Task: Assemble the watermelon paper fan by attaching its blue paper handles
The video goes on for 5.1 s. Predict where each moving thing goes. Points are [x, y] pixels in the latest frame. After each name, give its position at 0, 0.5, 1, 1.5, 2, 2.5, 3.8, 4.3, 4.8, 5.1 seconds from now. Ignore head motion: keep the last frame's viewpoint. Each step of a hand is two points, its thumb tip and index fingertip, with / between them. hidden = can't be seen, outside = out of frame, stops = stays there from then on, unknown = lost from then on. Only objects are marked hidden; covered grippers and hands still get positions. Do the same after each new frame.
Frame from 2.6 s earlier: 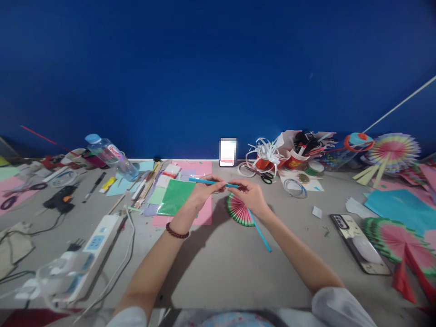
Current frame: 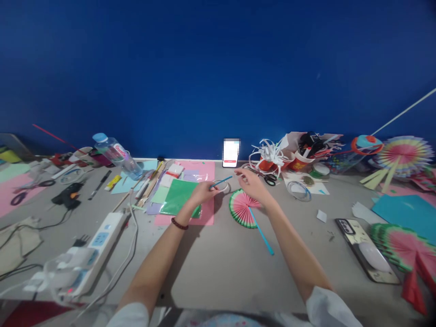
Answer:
blue paper handle strip: [221, 181] [219, 172] [224, 171] [229, 182] [230, 196] [219, 192] [222, 196] [221, 193] [219, 200] [224, 196]
white tape roll: [223, 186] [227, 184] [240, 169] [231, 170] [228, 173] [225, 172] [224, 171] [228, 171] [230, 167] [233, 167]
left hand: [219, 191]/[218, 193] [218, 175]/[222, 178] [221, 177]/[225, 175] [229, 185]/[234, 187] [226, 181]/[227, 177] [218, 177]/[218, 179] [222, 178]/[223, 178] [220, 176]/[221, 178] [227, 184]/[229, 184] [228, 184]/[229, 184]
right hand: [239, 179]/[233, 172] [232, 186]/[230, 187] [237, 172]/[239, 170] [232, 178]/[235, 175] [227, 182]/[232, 178] [228, 179]/[224, 178] [229, 178]/[227, 177] [231, 177]/[228, 177] stops

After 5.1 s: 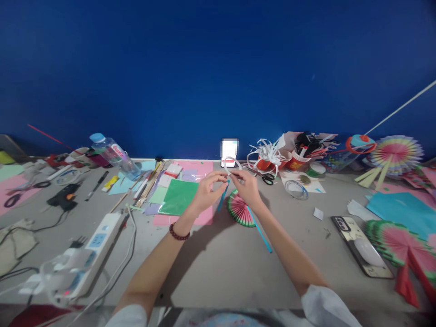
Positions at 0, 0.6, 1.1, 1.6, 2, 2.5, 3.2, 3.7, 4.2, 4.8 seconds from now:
blue paper handle strip: [223, 195] [219, 196] hidden hidden hidden [219, 194] [211, 196] [223, 184] [227, 185] [227, 185]
white tape roll: [232, 166] [230, 167] [230, 165] [230, 166] [229, 167] [230, 171] [235, 168] [234, 171] [241, 174] [241, 172]
left hand: [227, 183]/[228, 184] [224, 182]/[226, 182] [225, 182]/[228, 182] [225, 184]/[230, 183] [227, 187]/[232, 186] [221, 177]/[220, 177] [216, 172]/[213, 177] [222, 187]/[227, 181] [225, 190]/[230, 183] [230, 187]/[228, 189]
right hand: [231, 175]/[227, 173] [230, 176]/[226, 175] [231, 176]/[227, 175] [232, 176]/[228, 175] [233, 176]/[228, 176] [231, 175]/[229, 178] [237, 174]/[233, 175] [240, 173]/[238, 176] [240, 179]/[237, 182] [239, 178]/[236, 180]

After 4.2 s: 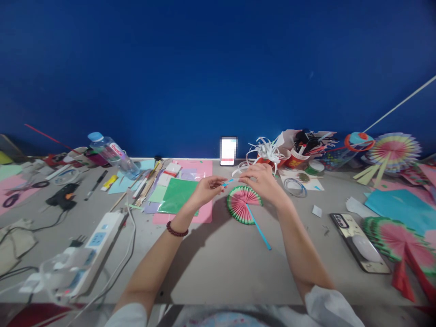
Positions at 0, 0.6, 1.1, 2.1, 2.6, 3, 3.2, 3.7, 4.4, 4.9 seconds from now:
blue paper handle strip: [225, 183] [226, 183] [222, 182] [224, 173] [234, 181] [233, 179] [226, 174] [222, 173] [224, 172] [225, 178]
white tape roll: [240, 172] [240, 170] [235, 172] [239, 165] [238, 168] [241, 165] [234, 172] [230, 172] stops
white strip of tape with backing: hidden hidden hidden hidden hidden [245, 184] [241, 177] [236, 174] [238, 171] [248, 152]
left hand: [224, 188]/[229, 181] [229, 186]/[227, 187] [224, 183]/[223, 186] [225, 185]/[225, 188] [228, 192]/[229, 197] [237, 192]/[238, 196] [230, 185]/[234, 186] [224, 183]/[231, 184] [227, 185]/[235, 172] [227, 181]/[225, 160]
right hand: [239, 177]/[236, 180] [237, 176]/[235, 178] [239, 179]/[234, 183] [237, 172]/[231, 172] [244, 168]/[238, 167] [246, 169]/[242, 169] [234, 178]/[231, 179] [234, 177]/[228, 172] [243, 165]/[245, 167] [254, 159]/[255, 155]

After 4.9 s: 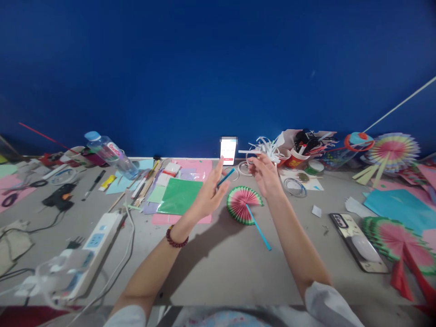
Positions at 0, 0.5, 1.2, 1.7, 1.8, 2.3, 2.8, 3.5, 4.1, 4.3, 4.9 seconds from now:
white strip of tape with backing: [248, 152] [248, 157] [237, 175] [230, 188] [229, 185] [227, 182] [228, 185] stops
left hand: [227, 181]/[226, 160] [223, 177]/[225, 180] [219, 175]/[216, 176] [221, 177]/[220, 180] [220, 176]/[222, 181] [223, 180]/[228, 184] [225, 183]/[229, 187] [224, 186]/[229, 188] [226, 183]/[230, 190] stops
right hand: [254, 159]/[256, 155] [247, 164]/[253, 164] [226, 184]/[225, 176] [227, 180]/[229, 182] [227, 181]/[227, 182] [230, 182]/[227, 184] [231, 183]/[230, 188] stops

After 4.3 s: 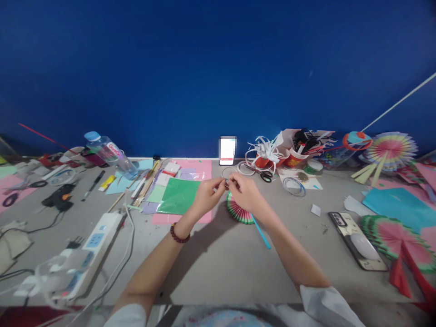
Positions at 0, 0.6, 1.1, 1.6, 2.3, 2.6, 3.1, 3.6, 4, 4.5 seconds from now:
white strip of tape with backing: [228, 185] [228, 185] [228, 185] [228, 185] [222, 181] stops
left hand: [225, 182]/[227, 190] [224, 181]/[228, 190] [226, 183]/[228, 191] [226, 183]/[228, 189] [219, 177]/[220, 185] [217, 174]/[220, 181] stops
right hand: [231, 182]/[231, 187] [231, 183]/[229, 187] [231, 183]/[231, 187] [231, 183]/[231, 187] [224, 183]/[222, 180] [227, 182]/[226, 174] [228, 180]/[221, 175] [229, 179]/[220, 177] [229, 178]/[221, 180] [228, 177]/[225, 183]

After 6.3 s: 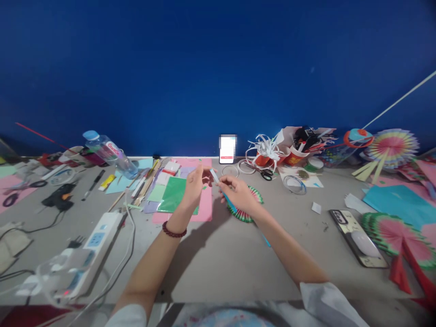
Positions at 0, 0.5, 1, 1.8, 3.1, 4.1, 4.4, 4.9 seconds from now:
blue paper handle strip: [225, 194] [222, 191] [222, 196] [218, 190] [222, 172] [221, 172] [225, 174] [226, 170]
white strip of tape with backing: [215, 176] [216, 176] [212, 181] [232, 169] [226, 176] [227, 177] [237, 166] [286, 137]
left hand: [206, 163]/[215, 175] [219, 172]/[216, 184] [207, 166]/[211, 178] [227, 181]/[225, 181] [223, 180]/[226, 181] [222, 181]/[227, 181] [220, 178]/[223, 178] [221, 178]/[222, 175]
right hand: [218, 183]/[217, 186] [218, 180]/[220, 187] [214, 187]/[212, 187] [231, 171]/[238, 161] [229, 177]/[222, 177] [229, 177]/[224, 178] [243, 165]/[242, 166] [288, 142]/[284, 141]

